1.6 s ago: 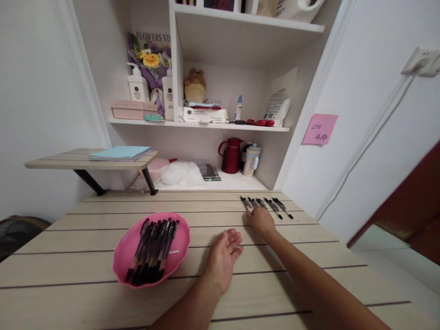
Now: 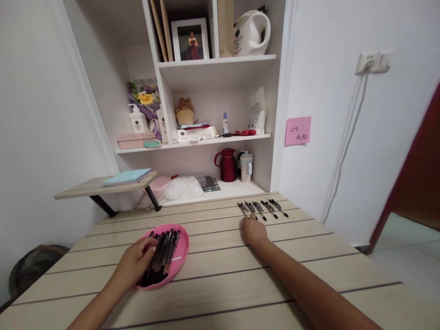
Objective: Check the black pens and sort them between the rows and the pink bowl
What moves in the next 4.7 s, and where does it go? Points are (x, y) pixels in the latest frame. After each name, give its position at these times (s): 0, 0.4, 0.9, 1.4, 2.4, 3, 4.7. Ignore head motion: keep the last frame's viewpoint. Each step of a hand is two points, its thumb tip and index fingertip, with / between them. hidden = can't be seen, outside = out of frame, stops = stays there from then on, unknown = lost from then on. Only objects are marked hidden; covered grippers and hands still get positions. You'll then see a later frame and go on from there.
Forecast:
black gel pen: hidden hidden (147, 244) (173, 240) (221, 278) (224, 270) (224, 271)
clear and black pen cap: hidden hidden (151, 234) (180, 228) hidden (229, 238) (237, 209)
left hand: (156, 248)/(159, 246) (154, 256)/(158, 249) (153, 258)/(151, 257) (178, 246)/(175, 250) (228, 255)/(226, 265) (229, 256)/(234, 261) (229, 254)/(233, 256)
right hand: (249, 228)/(246, 226) (214, 254)/(213, 259) (208, 261)/(206, 271) (207, 251)/(205, 258) (221, 234)/(223, 249) (231, 226)/(226, 228) (239, 205)/(238, 207)

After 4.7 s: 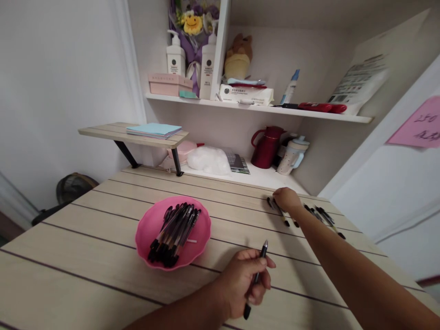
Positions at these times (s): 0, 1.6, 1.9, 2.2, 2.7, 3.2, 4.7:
black gel pen: (256, 280) (252, 276) (253, 276) (253, 276) (254, 276) (255, 277) (246, 242)
left hand: (267, 262)/(271, 266) (261, 250)/(264, 256) (262, 250)/(264, 257) (261, 250)/(263, 256) (262, 252)/(266, 258) (263, 252)/(267, 259) (240, 232)/(240, 230)
right hand: (275, 197)/(273, 199) (264, 238)/(260, 246) unknown

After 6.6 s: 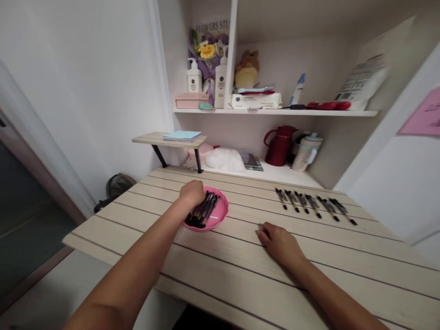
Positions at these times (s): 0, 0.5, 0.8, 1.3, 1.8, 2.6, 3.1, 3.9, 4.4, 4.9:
black gel pen: hidden (212, 205) (253, 227) (259, 231) stops
clear and black pen cap: hidden (219, 193) (236, 201) (268, 215) (282, 193) (274, 190) (269, 188) stops
left hand: (206, 194)/(206, 194) (213, 207)/(210, 209) (264, 221)/(262, 221) (268, 222)/(270, 226) (266, 221)/(270, 225) (265, 219)/(269, 225) (265, 218)/(265, 222) stops
right hand: (260, 232)/(264, 239) (256, 225)/(261, 236) (266, 203)/(257, 208) (274, 201)/(269, 207) (284, 189)/(281, 193) (268, 186)/(271, 187) (268, 199)/(259, 211) (270, 206)/(265, 210) stops

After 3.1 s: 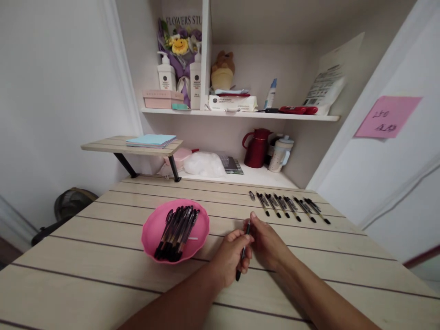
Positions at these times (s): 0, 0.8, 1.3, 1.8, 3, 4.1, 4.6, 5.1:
black gel pen: (243, 251) (245, 253) (245, 253) (245, 253) (245, 253) (244, 251) (238, 232) (245, 208)
left hand: (251, 237)/(251, 241) (250, 234)/(253, 241) (249, 234)/(252, 242) (249, 235)/(252, 242) (250, 238)/(255, 244) (247, 232)/(251, 238) (234, 222)/(236, 223) (227, 217)/(237, 218)
right hand: (253, 213)/(244, 227) (256, 223)/(250, 227) (256, 222)/(251, 226) (257, 221)/(251, 225) (259, 213)/(259, 212) (256, 209)/(258, 215) (246, 255)/(251, 261) (254, 224)/(253, 228)

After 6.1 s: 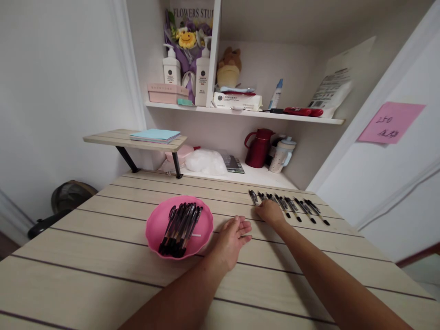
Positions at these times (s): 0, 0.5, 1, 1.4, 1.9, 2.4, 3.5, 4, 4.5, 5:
black gel pen: hidden hidden hidden hidden hidden hidden (261, 248) (252, 243) stops
clear and black pen cap: hidden hidden hidden hidden hidden hidden (270, 230) (256, 197) hidden hidden
left hand: (236, 216)/(244, 218) (239, 218)/(245, 219) (253, 229)/(250, 220) (192, 218)/(191, 215) (175, 226)/(173, 223) unknown
right hand: (258, 209)/(260, 211) (260, 227)/(261, 234) (263, 268)/(262, 268) (264, 270)/(263, 269) (264, 271)/(263, 271) (264, 251)/(261, 264) (275, 215)/(267, 218) (256, 191)/(257, 199) (245, 194)/(246, 193) (247, 192)/(246, 190)

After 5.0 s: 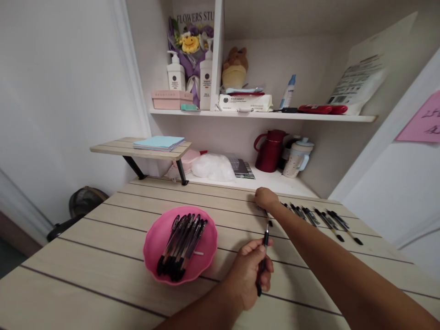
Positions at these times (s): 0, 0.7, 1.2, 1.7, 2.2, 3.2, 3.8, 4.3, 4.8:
black gel pen: (263, 262) (261, 260) (260, 267) (260, 272) (261, 272) (262, 268) (262, 267) (255, 263) (248, 241)
left hand: (265, 246)/(270, 245) (263, 244)/(265, 244) (266, 247)/(267, 252) (266, 246)/(268, 253) (268, 248)/(269, 255) (265, 247)/(269, 253) (265, 246)/(269, 253) (255, 239)/(259, 244) (240, 231)/(247, 232)
right hand: (258, 201)/(257, 198) (262, 216)/(257, 230) (268, 229)/(258, 231) (266, 234)/(263, 239) (271, 229)/(266, 230) (267, 215)/(267, 215) (263, 213)/(265, 214) (267, 232)/(272, 244) (255, 261)/(262, 271)

